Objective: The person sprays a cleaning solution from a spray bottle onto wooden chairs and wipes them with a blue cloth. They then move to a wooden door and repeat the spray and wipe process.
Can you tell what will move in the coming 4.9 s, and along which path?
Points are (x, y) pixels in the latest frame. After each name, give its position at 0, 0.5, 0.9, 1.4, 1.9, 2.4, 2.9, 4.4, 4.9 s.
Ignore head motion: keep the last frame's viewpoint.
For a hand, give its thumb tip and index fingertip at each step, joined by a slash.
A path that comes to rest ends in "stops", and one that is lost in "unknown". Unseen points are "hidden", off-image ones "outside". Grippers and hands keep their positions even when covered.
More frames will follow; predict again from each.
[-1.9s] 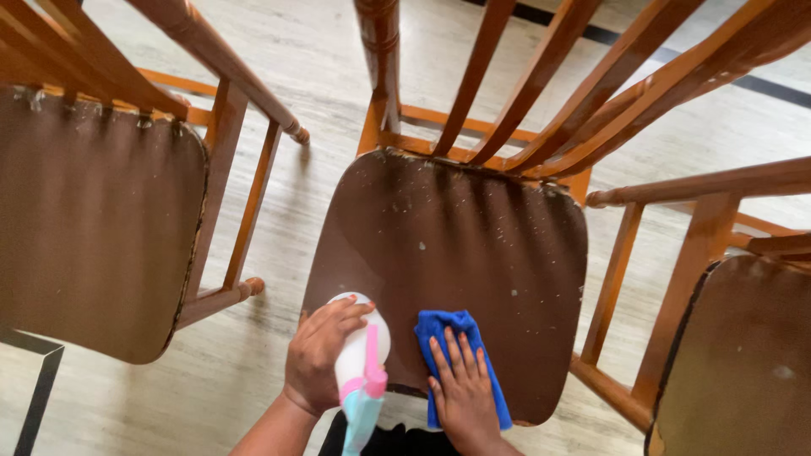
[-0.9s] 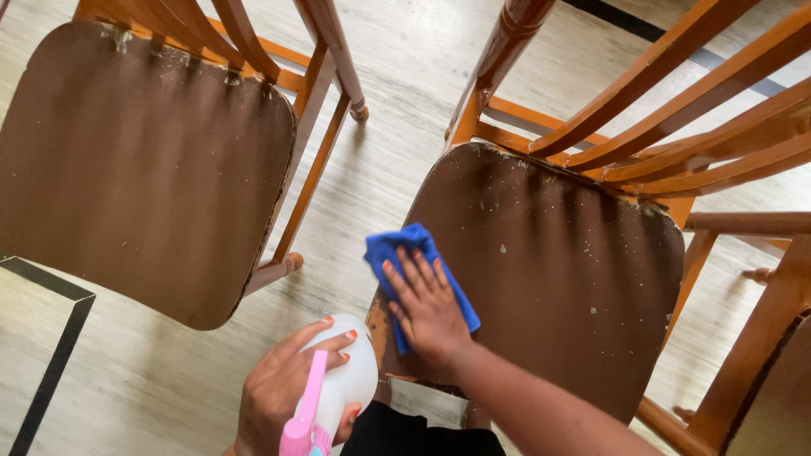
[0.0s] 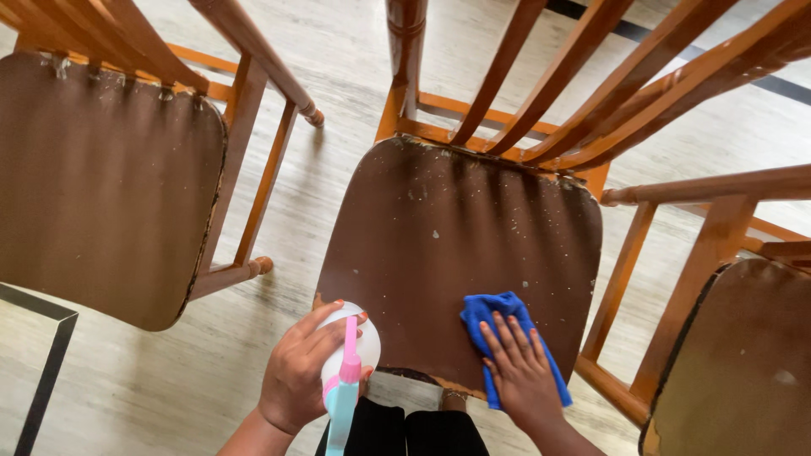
white spray bottle with teal and pink trigger: (348, 367) (353, 342) (313, 356) outside outside outside outside outside outside
blue cloth: (512, 345) (616, 347) (676, 335) (729, 271) (721, 229) (486, 247) (382, 249) (70, 310) (134, 245)
left hand: (374, 363)/(360, 326) (377, 338)/(367, 301) (333, 332)/(320, 285) outside unknown
right hand: (485, 361)/(485, 322) (608, 353)/(601, 314) (673, 331)/(681, 288) (728, 252)/(757, 191) (715, 196)/(752, 118) (470, 216)/(481, 126) (367, 221)/(368, 132) (42, 283)/(37, 205) (116, 222)/(116, 156)

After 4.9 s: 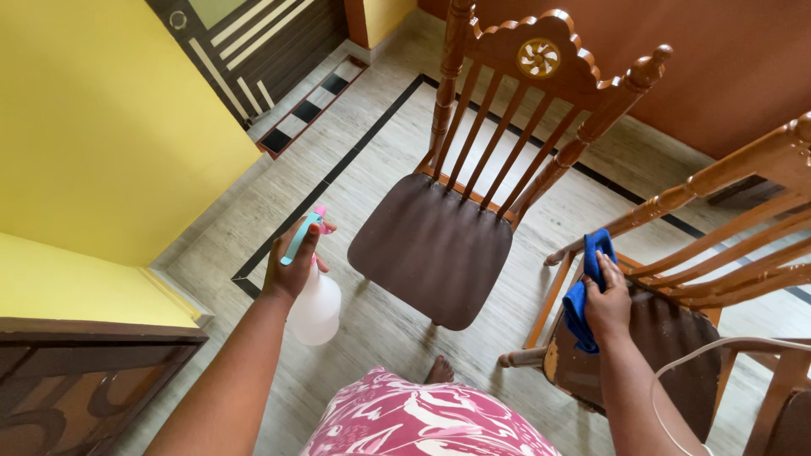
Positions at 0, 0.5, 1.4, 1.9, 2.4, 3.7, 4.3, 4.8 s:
white spray bottle with teal and pink trigger: (310, 289) (359, 291) (363, 280) (359, 273) (385, 218) (379, 233) stops
blue cloth: (589, 289) (578, 291) (481, 298) (479, 299) (479, 298) (428, 256) (494, 254) (502, 262)
left hand: (312, 222)/(329, 225) (389, 234)/(388, 243) (410, 264)/(395, 274) (397, 263)/(380, 272) (398, 211)/(400, 207) (393, 238)/(389, 221) stops
right hand: (587, 277)/(599, 251) (575, 281)/(584, 255) (467, 301)/(474, 279) (463, 304)/(471, 282) (463, 303)/(471, 281) (408, 255)/(416, 235) (473, 258)/(475, 237) (486, 262)/(496, 243)

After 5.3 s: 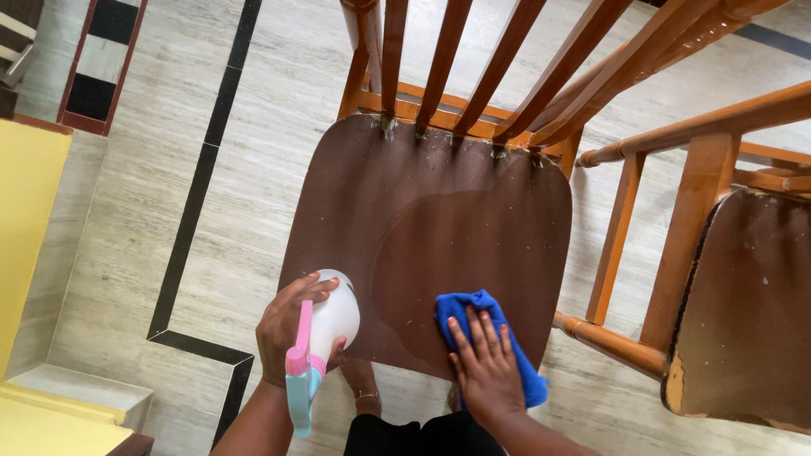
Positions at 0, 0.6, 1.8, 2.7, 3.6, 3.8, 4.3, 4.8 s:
white spray bottle with teal and pink trigger: (321, 332) (311, 338) (312, 320) (308, 328) (260, 381) (251, 384) (287, 356) (304, 354)
blue cloth: (488, 345) (438, 233) (429, 167) (481, 213) (345, 254) (351, 309) (448, 269) (419, 351)
left hand: (351, 328)/(323, 297) (345, 334)/(318, 298) (343, 332)/(318, 293) (338, 331)/(310, 293) (288, 372)/(263, 346) (282, 377)/(255, 350) (315, 346)/(297, 305) (330, 349)/(313, 308)
right hand: (452, 354)/(453, 316) (411, 245)/(402, 210) (398, 171)/(396, 132) (453, 222)/(450, 183) (319, 273)/(303, 235) (335, 340)/(305, 313) (426, 278)/(416, 245) (411, 382)/(373, 364)

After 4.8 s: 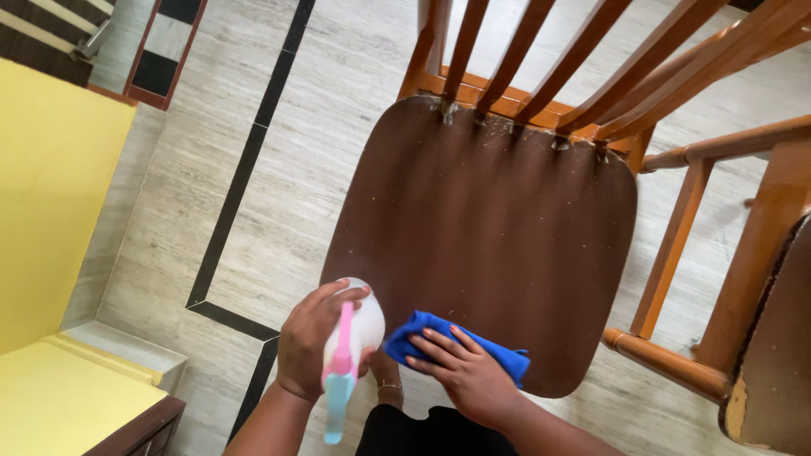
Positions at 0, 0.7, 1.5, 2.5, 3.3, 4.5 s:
white spray bottle with teal and pink trigger: (352, 339) (351, 343) (386, 369) hidden hidden hidden
blue cloth: (456, 348) (560, 308) outside outside outside outside
left hand: (379, 337)/(363, 294) (383, 341)/(357, 303) (406, 377)/(402, 348) unknown
right hand: (445, 379)/(409, 357) (514, 316)/(521, 271) outside/(804, 305) unknown

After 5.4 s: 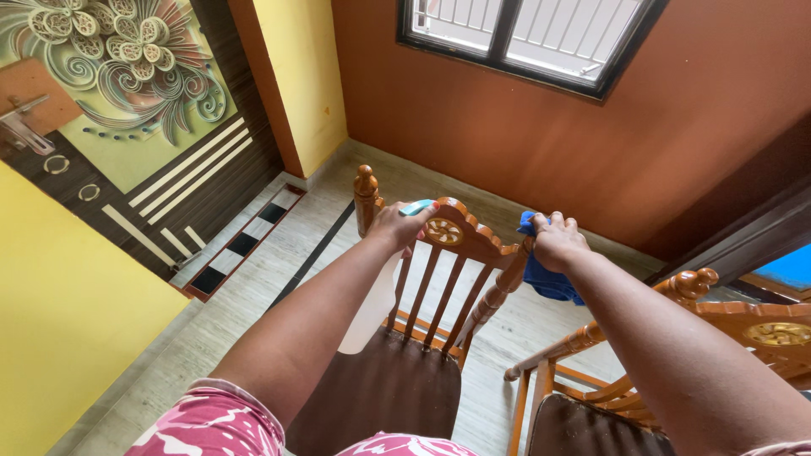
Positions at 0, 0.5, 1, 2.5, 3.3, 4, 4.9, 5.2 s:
white spray bottle with teal and pink trigger: (374, 294) (346, 302) (376, 298) (355, 110) (357, 114) stops
blue cloth: (547, 258) (549, 260) (549, 260) (554, 263) (552, 259) (459, 224) (504, 279) (471, 251)
left hand: (436, 204)/(423, 231) (389, 210)/(378, 237) (436, 218)/(424, 238) outside (371, 86)/(368, 91) stops
right hand: (530, 240)/(535, 216) (535, 241)/(536, 217) (536, 240)/(537, 217) (541, 242)/(542, 220) (545, 245)/(546, 219) (452, 237)/(437, 200) (510, 269)/(513, 237) (482, 240)/(482, 209)

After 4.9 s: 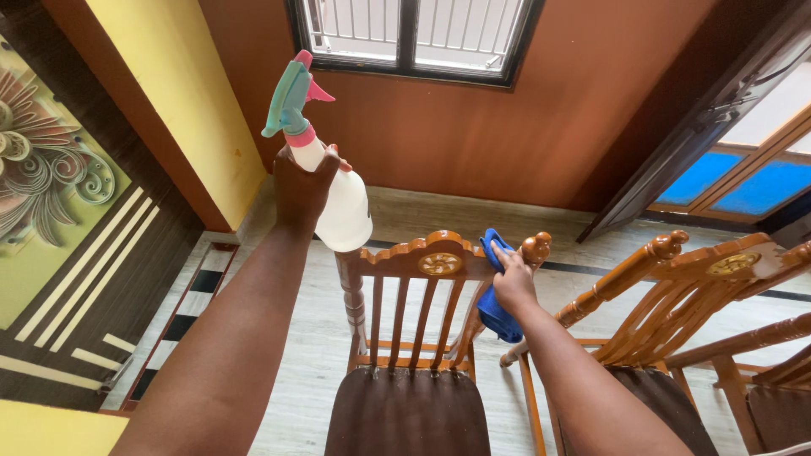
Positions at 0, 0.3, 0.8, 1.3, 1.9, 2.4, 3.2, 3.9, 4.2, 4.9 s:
white spray bottle with teal and pink trigger: (331, 181) (333, 182) (334, 183) (333, 185) (334, 185) (335, 186) (336, 191) (338, 195) (337, 194) (331, 198)
blue cloth: (499, 286) (466, 272) (446, 255) (408, 264) (432, 257) (468, 261) (544, 243) (521, 264) (536, 263) (547, 241)
left hand: (338, 150)/(334, 153) (339, 150)/(335, 154) (341, 151)/(337, 155) (341, 154)/(336, 158) (343, 156)/(338, 161) (344, 154)/(339, 159) (342, 157)/(336, 160) (346, 161)/(339, 161) (343, 162)/(335, 162) (345, 173)/(337, 173)
right hand: (502, 275)/(493, 244) (473, 258)/(463, 228) (426, 258)/(408, 238) (383, 270)/(375, 249) (413, 263)/(397, 243) (470, 259)/(455, 225) (530, 238)/(525, 204) (506, 238)/(523, 229) (522, 248)/(518, 227) (536, 228)/(523, 198)

